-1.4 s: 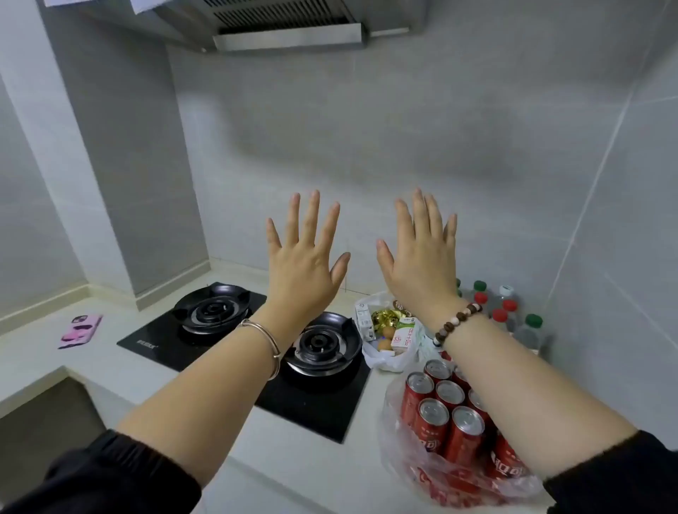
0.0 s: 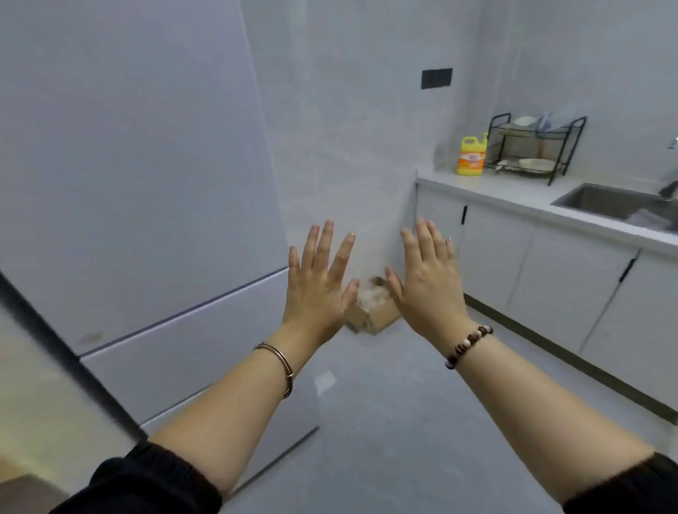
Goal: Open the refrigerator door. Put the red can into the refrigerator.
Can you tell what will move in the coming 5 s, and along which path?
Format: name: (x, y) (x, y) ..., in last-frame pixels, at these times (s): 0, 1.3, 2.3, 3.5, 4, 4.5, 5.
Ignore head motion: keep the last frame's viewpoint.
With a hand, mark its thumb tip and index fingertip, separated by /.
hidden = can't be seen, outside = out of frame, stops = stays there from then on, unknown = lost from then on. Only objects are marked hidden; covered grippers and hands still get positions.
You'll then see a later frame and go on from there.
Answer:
white upper refrigerator door: (143, 159) (132, 144) (123, 140) (354, 150) (379, 121) (365, 96) (360, 98)
left hand: (356, 278)/(348, 234) (45, 236)/outside (27, 273)/outside (283, 287)/(266, 241) (365, 254)/(373, 196) (366, 200)/(369, 169) (380, 214)/(379, 191)
right hand: (388, 267)/(405, 230) (142, 251)/(97, 186) (118, 254)/(97, 185) (398, 251)/(391, 256) (447, 241)/(465, 190) (415, 220)/(419, 193) (425, 217)/(429, 193)

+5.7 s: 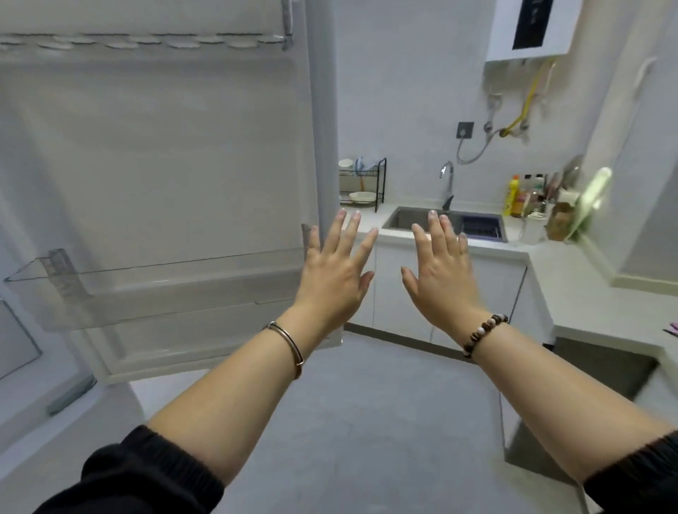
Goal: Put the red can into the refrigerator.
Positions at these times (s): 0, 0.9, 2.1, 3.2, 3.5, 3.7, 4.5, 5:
red soda can: hidden hidden hidden hidden hidden hidden (623, 480) (328, 458)
red soda can: hidden hidden hidden hidden hidden hidden (670, 495) (373, 433)

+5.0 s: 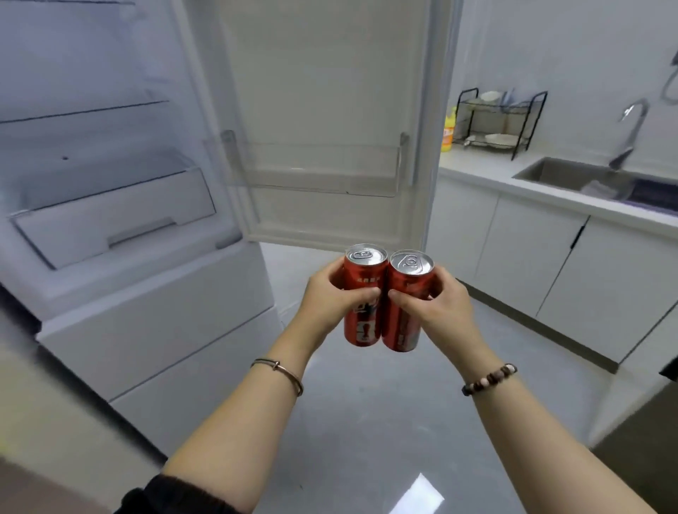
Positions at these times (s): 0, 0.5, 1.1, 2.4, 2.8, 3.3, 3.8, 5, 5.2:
red soda can: (363, 296) (243, 217) (144, 194) (54, 164) (48, 162) (27, 152) (23, 154) (17, 154) (17, 155)
red soda can: (406, 301) (274, 213) (176, 189) (88, 154) (83, 155) (64, 150) (55, 148) (43, 146) (44, 148)
left hand: (377, 293)/(373, 262) (250, 202)/(243, 183) (143, 171)/(134, 161) (54, 147)/(31, 138) (59, 165)/(32, 160) (40, 159)/(22, 159) (30, 168)/(17, 164) (30, 162)/(32, 171) (56, 169)/(55, 173)
right hand: (389, 296)/(403, 264) (257, 208)/(268, 185) (152, 178)/(164, 157) (68, 147)/(76, 132) (74, 170)/(81, 160) (59, 167)/(66, 159) (50, 164)/(56, 159) (55, 158)/(68, 162) (79, 161)/(88, 155)

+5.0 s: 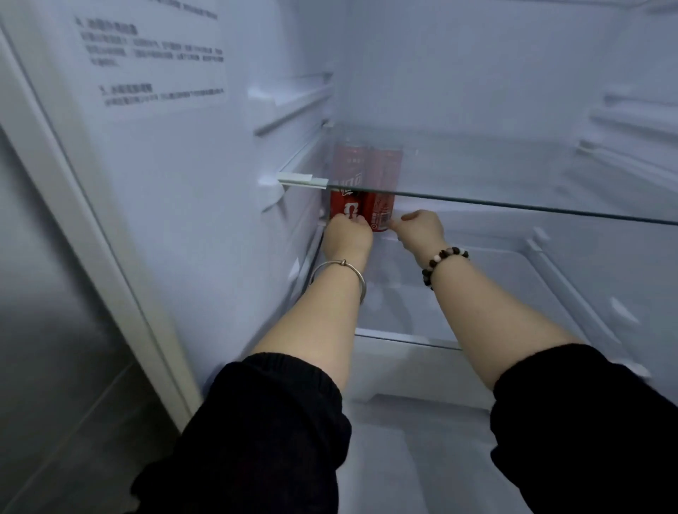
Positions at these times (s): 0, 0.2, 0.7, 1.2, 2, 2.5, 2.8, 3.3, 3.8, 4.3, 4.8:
left hand: (356, 214)/(349, 222) (381, 242)/(373, 240) (473, 376)/(476, 336) outside unknown
right hand: (386, 218)/(396, 225) (417, 244)/(429, 231) (536, 411)/(571, 383) outside unknown

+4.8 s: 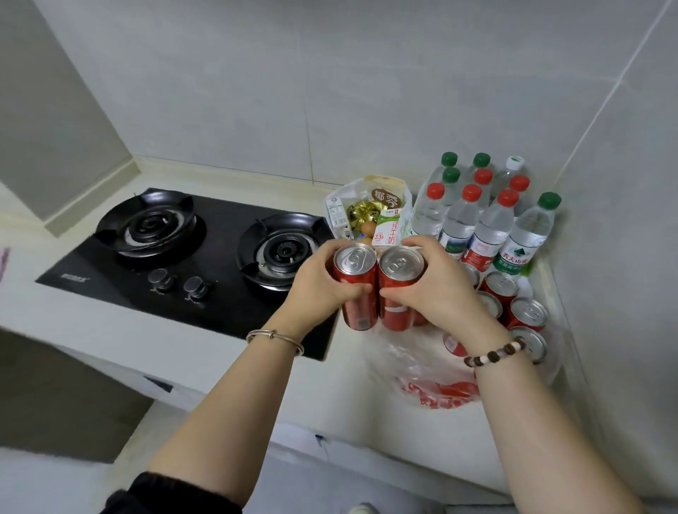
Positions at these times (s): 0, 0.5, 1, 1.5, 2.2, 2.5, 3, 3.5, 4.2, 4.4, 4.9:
red soda can: (358, 287) (199, 333) outside hidden hidden hidden hidden hidden hidden hidden hidden
red soda can: (399, 288) (238, 306) outside hidden hidden hidden hidden hidden hidden hidden hidden
left hand: (369, 289)/(358, 245) (209, 320)/(172, 285) outside unknown
right hand: (377, 292)/(398, 243) (209, 308)/(202, 267) outside unknown

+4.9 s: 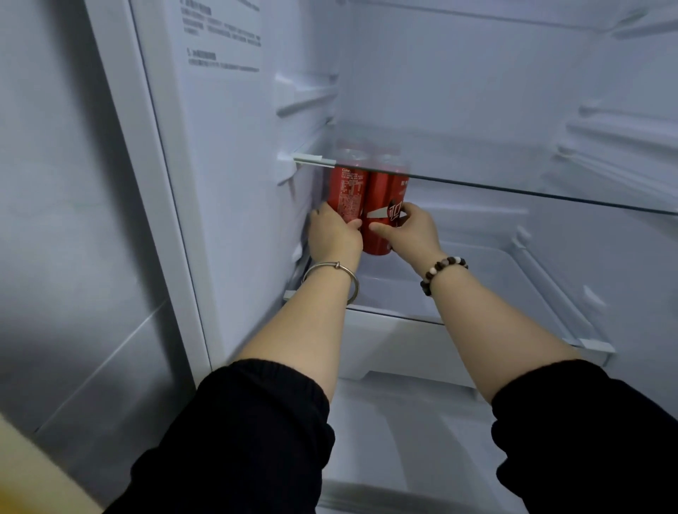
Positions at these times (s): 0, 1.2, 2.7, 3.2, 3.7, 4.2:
red soda can: (346, 199) (346, 180) (382, 245) hidden hidden hidden
red soda can: (383, 208) (377, 188) (425, 240) hidden hidden hidden
left hand: (357, 216)/(333, 209) (351, 207)/(330, 201) outside unknown
right hand: (368, 223)/(383, 209) (365, 208)/(385, 198) outside unknown

